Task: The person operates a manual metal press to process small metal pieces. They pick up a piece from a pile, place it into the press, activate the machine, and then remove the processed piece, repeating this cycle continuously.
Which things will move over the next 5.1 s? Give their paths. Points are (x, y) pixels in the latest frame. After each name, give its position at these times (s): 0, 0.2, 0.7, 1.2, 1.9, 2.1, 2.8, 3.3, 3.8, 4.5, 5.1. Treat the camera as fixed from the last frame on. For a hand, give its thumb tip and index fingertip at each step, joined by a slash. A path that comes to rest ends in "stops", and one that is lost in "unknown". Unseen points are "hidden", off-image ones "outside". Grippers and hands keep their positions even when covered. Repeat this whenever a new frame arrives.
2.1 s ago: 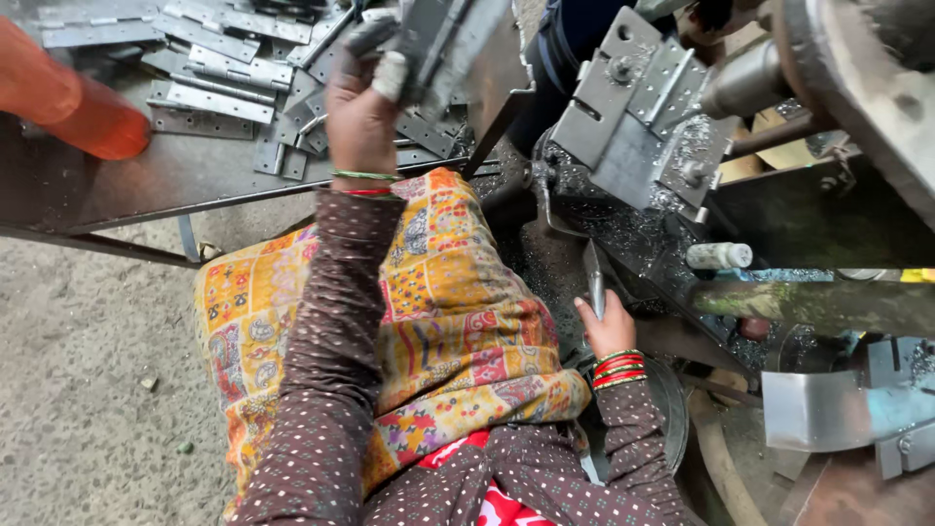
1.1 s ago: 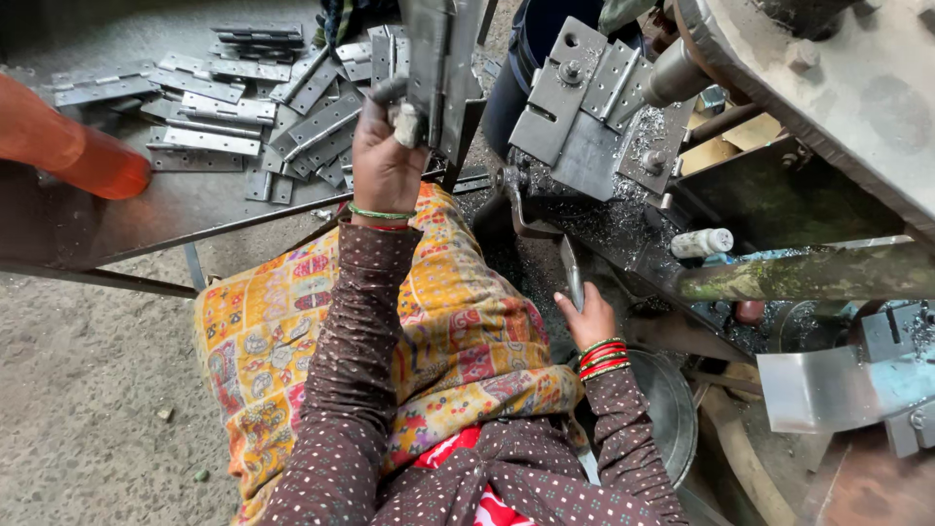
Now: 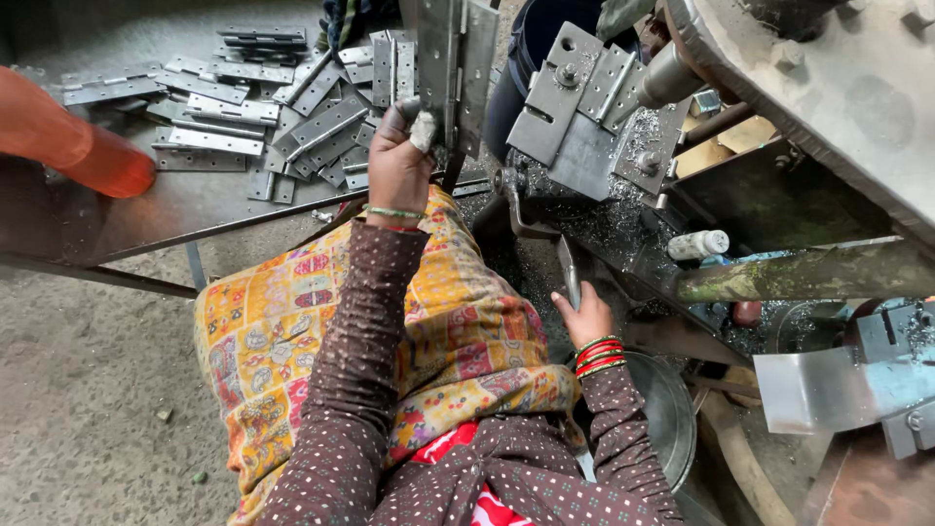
metal press lever handle: (568, 273) (570, 276) (572, 275) (571, 276) (570, 266) (573, 261) (567, 266) (567, 268) (543, 282) (538, 285) (541, 277)
steel butt hinge: (456, 70) (439, 111) (474, 114) (478, 107) (587, 162) (598, 138) (600, 128) (600, 134) (598, 135) (595, 140) (598, 112)
left hand: (427, 131)/(428, 114) (423, 136)/(424, 121) (445, 142)/(445, 132) (451, 156)/(453, 143) (562, 215)/(563, 190) (585, 191)/(572, 164) (578, 180)/(580, 158) (576, 181)/(576, 163) (573, 182)/(570, 167) (569, 187)/(568, 170) (573, 162)/(575, 147)
right hand: (556, 293)/(574, 292) (556, 292)/(576, 290) (556, 290)/(576, 290) (554, 290)/(575, 291) (554, 291)/(583, 282) (555, 288)/(587, 284) (552, 291)/(583, 280) (551, 294)/(582, 288) (537, 301)/(558, 294) (526, 299)/(545, 299) (535, 292)/(556, 288)

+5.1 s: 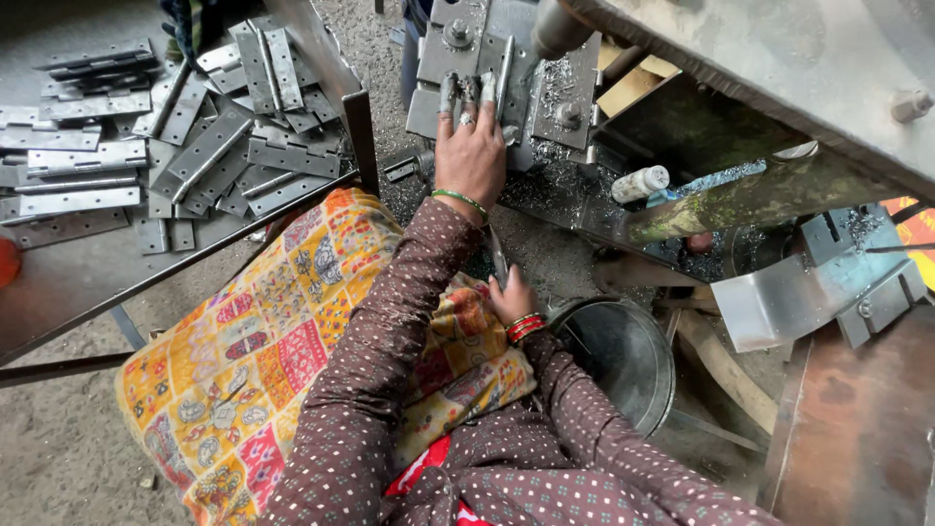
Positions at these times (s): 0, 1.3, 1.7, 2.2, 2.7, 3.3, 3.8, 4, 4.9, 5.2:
metal press lever handle: (497, 257) (498, 263) (511, 246) (513, 251) (512, 245) (514, 248) (513, 255) (510, 258) (503, 252) (516, 249)
steel butt hinge: (504, 79) (519, 42) (506, 77) (524, 178) (489, 123) (511, 116) (510, 126) (510, 122) (514, 81) (514, 74)
left hand: (491, 139)/(490, 121) (497, 102)/(500, 94) (491, 147)/(499, 145) (498, 184)/(500, 175) (472, 115)/(461, 78) (501, 166)/(493, 141) (495, 164)/(488, 138) (495, 160)/(489, 139) (491, 145)/(490, 129) (508, 126)/(502, 111)
right hand: (494, 275)/(514, 264) (490, 278)/(510, 268) (517, 273)/(540, 259) (527, 262)/(554, 243) (525, 263)/(549, 244) (507, 274)/(527, 263) (505, 281)/(532, 268) (502, 279)/(528, 261) (489, 277)/(507, 273) (507, 287)/(530, 287)

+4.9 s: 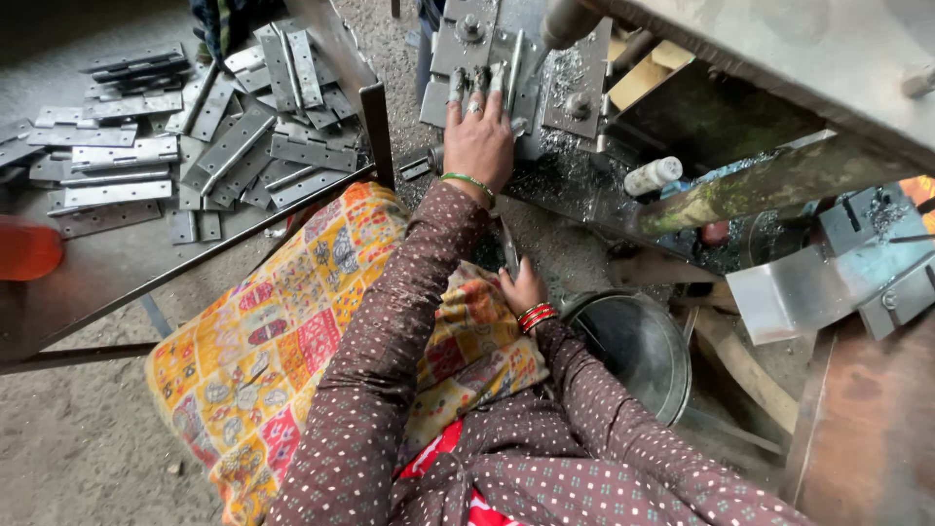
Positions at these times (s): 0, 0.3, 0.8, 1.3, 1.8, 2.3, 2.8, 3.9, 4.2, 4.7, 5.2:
metal press lever handle: (508, 248) (521, 245) (518, 250) (511, 245) (505, 250) (531, 245) (541, 250) (505, 233) (511, 236) (515, 242) (505, 257)
steel butt hinge: (514, 73) (516, 67) (516, 59) (509, 34) (512, 37) (492, 43) stops
steel butt hinge: (237, 153) (237, 153) (237, 153) (237, 153) (237, 153) (237, 153) (247, 153) (453, 153) (489, 126) (501, 106) (500, 106)
left hand: (494, 139)/(493, 124) (511, 120)/(505, 106) (497, 129)/(503, 123) (500, 94)/(500, 94) (498, 100)/(496, 94) (286, 183)/(253, 159) (226, 188)/(190, 155) (414, 161)/(407, 139) (477, 190)/(438, 151) (490, 151)/(484, 127) (488, 157)/(485, 137)
right hand: (494, 273)/(512, 269) (511, 283)/(534, 283) (512, 283)/(535, 279) (508, 269)/(528, 260) (493, 268)/(511, 263) (521, 280)/(534, 280) (529, 282)/(541, 282) (494, 264)/(512, 259) (500, 266)/(521, 264) (505, 271)/(523, 269) (499, 274)/(521, 262)

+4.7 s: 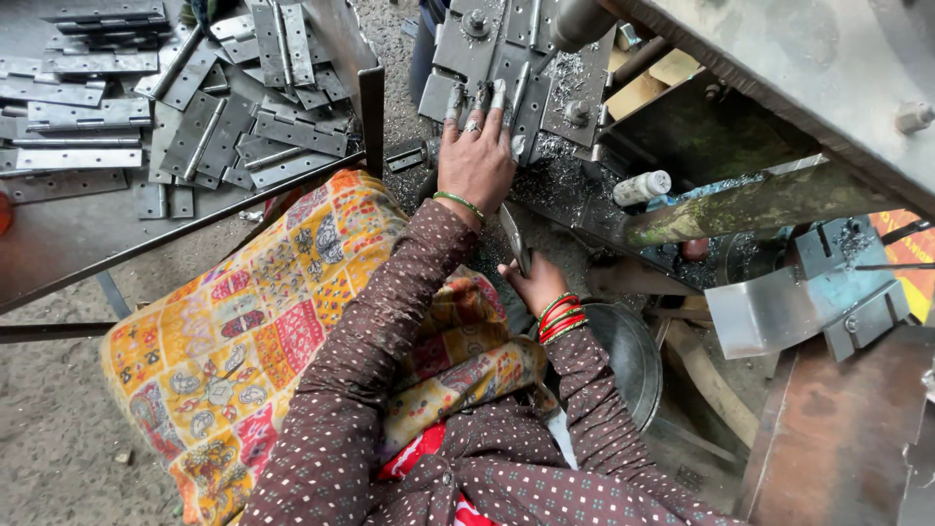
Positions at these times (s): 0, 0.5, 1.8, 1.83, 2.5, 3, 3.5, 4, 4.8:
metal press lever handle: (514, 241) (500, 255) (515, 247) (515, 244) (516, 245) (518, 251) (518, 248) (515, 252) (496, 258)
steel butt hinge: (516, 101) (516, 100) (535, 50) (535, 43) (528, 74) (537, 167) (499, 112) (524, 107) (525, 83)
left hand: (504, 146)/(499, 121) (500, 152)/(498, 131) (504, 112)/(509, 105) (506, 106)/(510, 96) (508, 143)/(505, 144) (518, 175)/(519, 169) (478, 139)/(458, 99) (509, 150)/(506, 122) (505, 134)/(504, 110)
right hand: (502, 270)/(519, 268) (493, 272)/(516, 262) (508, 282)/(534, 277) (506, 282)/(529, 281) (528, 264)/(547, 254) (533, 261)/(550, 249) (529, 263)/(544, 253) (508, 275)/(531, 264) (487, 274)/(506, 266)

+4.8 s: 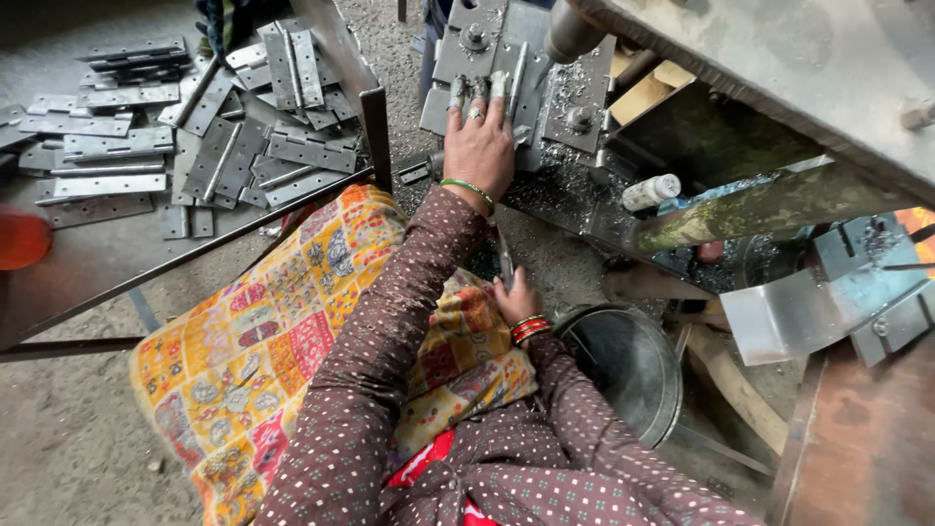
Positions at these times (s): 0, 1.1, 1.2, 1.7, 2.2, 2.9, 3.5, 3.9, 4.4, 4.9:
metal press lever handle: (504, 260) (529, 252) (528, 245) (506, 262) (526, 245) stops
steel butt hinge: (517, 85) (524, 68) (526, 64) (531, 47) (530, 34) stops
steel butt hinge: (313, 148) (313, 148) (313, 148) (313, 148) (313, 148) (316, 146) (313, 137) (309, 135) (308, 122) (244, 130)
left hand: (502, 136)/(500, 113) (516, 160)/(516, 131) (528, 134)/(527, 121) (514, 90)/(513, 89) (289, 179)/(270, 145) (301, 151)/(316, 131) (299, 138)/(307, 115) (257, 145)/(285, 121) (279, 127)/(285, 114) (209, 156)/(208, 133)
right hand: (496, 276)/(515, 268) (516, 273)/(544, 260) (513, 273)/(542, 267) (500, 278)/(519, 272) (514, 283)/(532, 281) (515, 279)/(531, 280) (511, 274)/(526, 276) stops

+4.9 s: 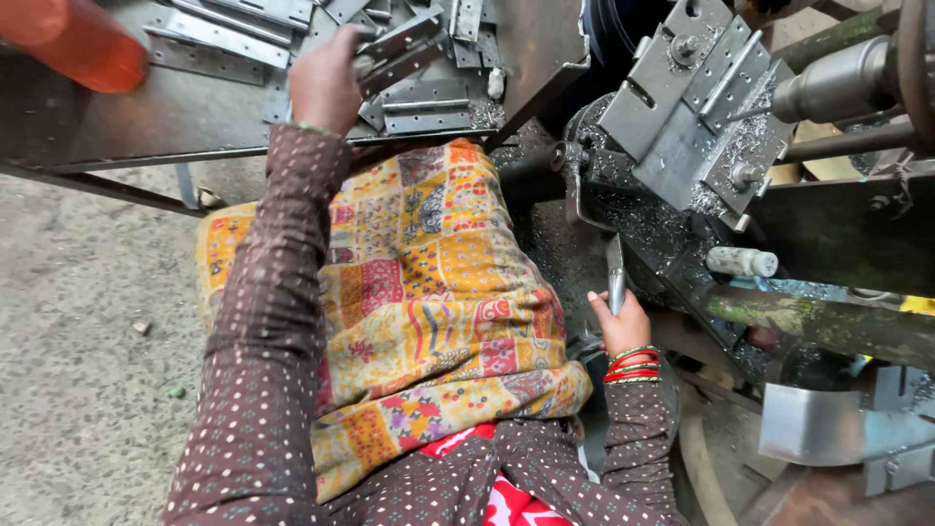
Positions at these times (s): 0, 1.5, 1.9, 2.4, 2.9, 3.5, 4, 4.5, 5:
metal press lever handle: (615, 272) (568, 274) (586, 274) (584, 277) (578, 283) (575, 280) (601, 292) (600, 284) (602, 277)
steel butt hinge: (397, 53) (702, 147) (698, 120) (705, 127) (713, 121) (716, 106) (687, 235) (669, 158) (692, 167)
left hand: (347, 63)/(358, 39) (640, 194)/(645, 174) (647, 160)/(655, 137) (658, 165)/(654, 155) (661, 155)/(669, 136) (666, 132)/(661, 130) (649, 243)/(660, 232) (658, 171)/(657, 136) (661, 199)/(666, 167)
right hand: (590, 294)/(601, 301) (551, 285)/(567, 289) (568, 298)/(580, 303) (565, 306)/(587, 311) (563, 310)/(577, 311) (563, 300)/(586, 305) (619, 297)/(629, 293) (614, 297)/(620, 295) (600, 302)/(617, 301)

